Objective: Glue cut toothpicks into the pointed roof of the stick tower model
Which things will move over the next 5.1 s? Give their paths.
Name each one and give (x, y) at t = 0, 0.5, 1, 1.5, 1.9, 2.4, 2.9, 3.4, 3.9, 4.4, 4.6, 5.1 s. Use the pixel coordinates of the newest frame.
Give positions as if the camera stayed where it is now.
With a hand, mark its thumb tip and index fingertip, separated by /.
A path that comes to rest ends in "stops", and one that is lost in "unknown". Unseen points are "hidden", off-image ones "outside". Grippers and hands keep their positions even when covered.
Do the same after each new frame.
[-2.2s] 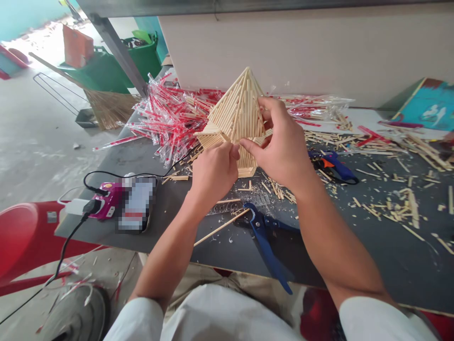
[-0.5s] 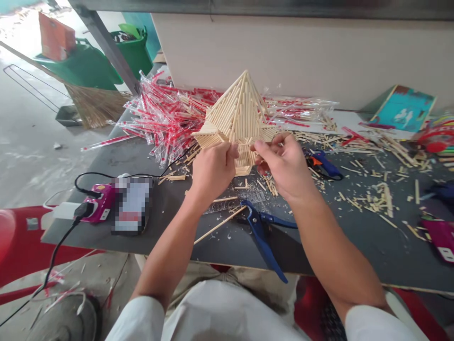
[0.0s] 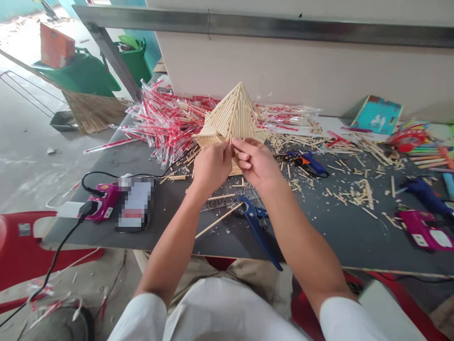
short cut wooden stick: (221, 136) (220, 136) (219, 136) hidden hidden hidden hidden hidden hidden hidden hidden (247, 191)
left hand: (231, 145)/(230, 159) (231, 144)/(230, 159) (228, 147)/(230, 155) (232, 142)/(235, 152) (232, 142)/(235, 154) (230, 143)/(233, 157) (227, 142)/(231, 151) (227, 140)/(230, 148) (228, 142)/(232, 152) (227, 144)/(231, 155) (236, 159)/(239, 170) (242, 197)/(241, 202)

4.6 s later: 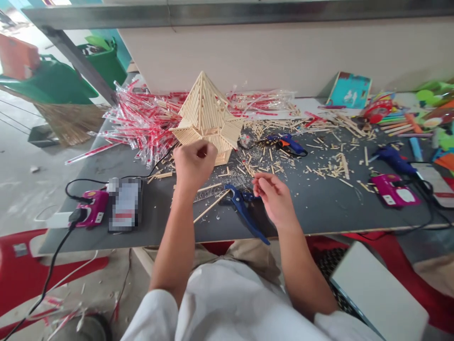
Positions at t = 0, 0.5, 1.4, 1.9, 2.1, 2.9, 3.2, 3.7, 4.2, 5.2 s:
left hand: (210, 149)/(216, 158) (224, 184)/(225, 189) (227, 184)/(226, 190) (228, 183)/(226, 189) (226, 182)/(227, 189) (231, 181)/(230, 183) (230, 179)/(227, 181) (223, 179)/(225, 176) (226, 181)/(226, 177) (221, 176)/(222, 175)
right hand: (258, 178)/(256, 176) (229, 178)/(229, 178) (231, 180)/(233, 182) (231, 180)/(233, 183) (230, 181)/(233, 183) (226, 185)/(231, 177) (229, 182)/(231, 179) (232, 180)/(227, 177) (233, 179)/(226, 176) (250, 218)/(257, 192)

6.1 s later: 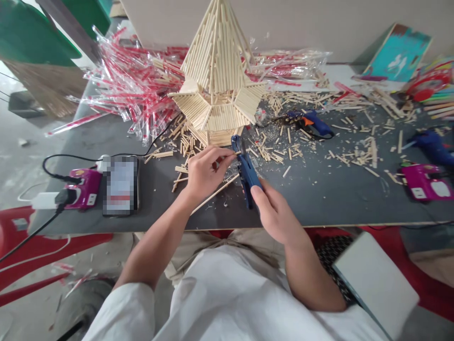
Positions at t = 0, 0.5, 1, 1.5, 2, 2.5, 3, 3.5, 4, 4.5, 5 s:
left hand: (233, 156)/(234, 157) (230, 155)/(234, 157) (229, 155)/(234, 157) (227, 154)/(233, 155) (228, 154)/(233, 155) (231, 154)/(232, 156) (230, 154)/(232, 155) (231, 156)/(226, 165) stops
right hand: (254, 184)/(243, 186) (242, 191)/(240, 181) (242, 190)/(239, 184) (239, 188)/(239, 184) (242, 186)/(241, 192) stops

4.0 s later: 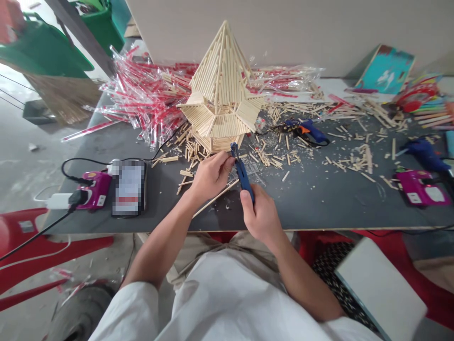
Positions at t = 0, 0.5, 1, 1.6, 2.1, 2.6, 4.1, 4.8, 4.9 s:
blue-handled cutting pliers: (243, 175) (244, 175) (244, 175) (246, 173) (278, 175) (265, 188) stops
blue glue gun with orange trigger: (309, 132) (309, 132) (309, 132) (309, 132) (309, 132) (309, 132) (324, 101) (275, 82) (276, 82)
left hand: (233, 160)/(226, 171) (234, 161)/(230, 170) (234, 161)/(228, 171) (234, 160)/(228, 170) (234, 162)/(231, 173) (221, 123)/(207, 139) (192, 101)/(184, 96) (187, 111)/(183, 110) (189, 112)/(184, 112)
right hand: (244, 191)/(242, 195) (245, 191)/(242, 195) (244, 191)/(243, 195) (248, 187)/(246, 196) (275, 189)/(271, 191) (264, 197)/(280, 179) (306, 113)/(316, 116) (262, 99)/(264, 101) (262, 101)/(263, 104)

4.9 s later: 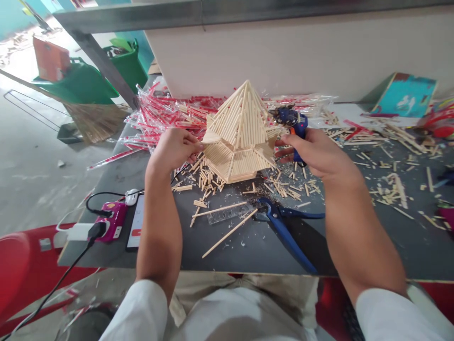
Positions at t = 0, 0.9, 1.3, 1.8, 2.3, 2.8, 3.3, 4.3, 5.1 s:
blue glue gun with orange trigger: (294, 124) (321, 114) (337, 108) (324, 109) (329, 108) (330, 108) (334, 108) (334, 109) (331, 114)
left hand: (206, 148)/(201, 148) (214, 165)/(211, 161) (218, 147)/(216, 139) (224, 148)/(217, 142) (228, 160)/(221, 155) (229, 161)/(221, 157) (229, 161)/(221, 157) (228, 158)/(220, 157) (230, 162)/(221, 158)

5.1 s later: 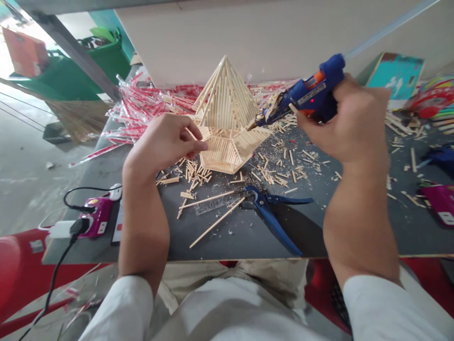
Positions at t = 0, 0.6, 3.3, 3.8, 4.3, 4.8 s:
blue glue gun with orange trigger: (311, 93) (310, 151) (303, 148) (303, 148) hidden hidden
short cut wooden stick: hidden hidden hidden (268, 83) (241, 122) (242, 123)
left hand: (209, 147)/(201, 144) (225, 148)/(225, 128) (298, 201)/(319, 214) (331, 281)/(325, 270) (329, 320)/(308, 303) (244, 138)/(243, 138)
right hand: (302, 113)/(308, 84) (301, 141)/(316, 142) unknown

